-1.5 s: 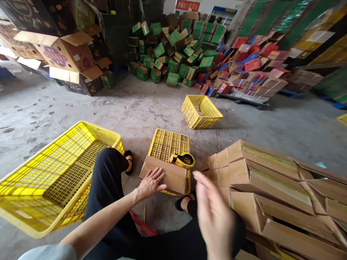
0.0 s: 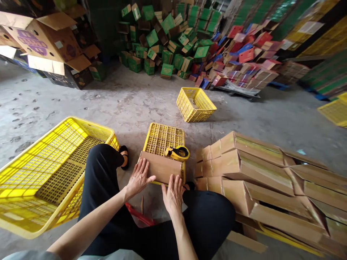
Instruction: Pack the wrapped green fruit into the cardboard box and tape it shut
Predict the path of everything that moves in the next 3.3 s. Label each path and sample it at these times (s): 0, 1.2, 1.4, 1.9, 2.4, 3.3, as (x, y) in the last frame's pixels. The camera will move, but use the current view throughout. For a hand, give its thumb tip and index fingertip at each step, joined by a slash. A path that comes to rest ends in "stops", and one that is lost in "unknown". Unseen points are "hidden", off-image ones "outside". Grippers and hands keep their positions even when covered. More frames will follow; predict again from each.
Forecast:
left hand: (155, 177)/(150, 163) (151, 175)/(147, 164) (159, 182)/(158, 169) (161, 171)/(161, 162) (157, 174)/(155, 164) (151, 169)/(150, 161)
right hand: (166, 183)/(173, 174) (163, 178)/(169, 170) (154, 182)/(156, 170) (158, 174)/(161, 164) (159, 176)/(163, 166) (170, 177)/(175, 170)

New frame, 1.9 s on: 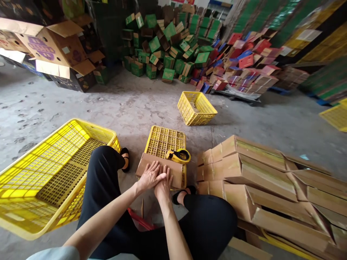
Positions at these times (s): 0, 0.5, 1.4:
left hand: (162, 174)/(162, 165) (158, 177)/(155, 167) (151, 172)/(150, 163)
right hand: (159, 177)/(161, 166) (160, 179)/(164, 169) (171, 180)/(176, 173)

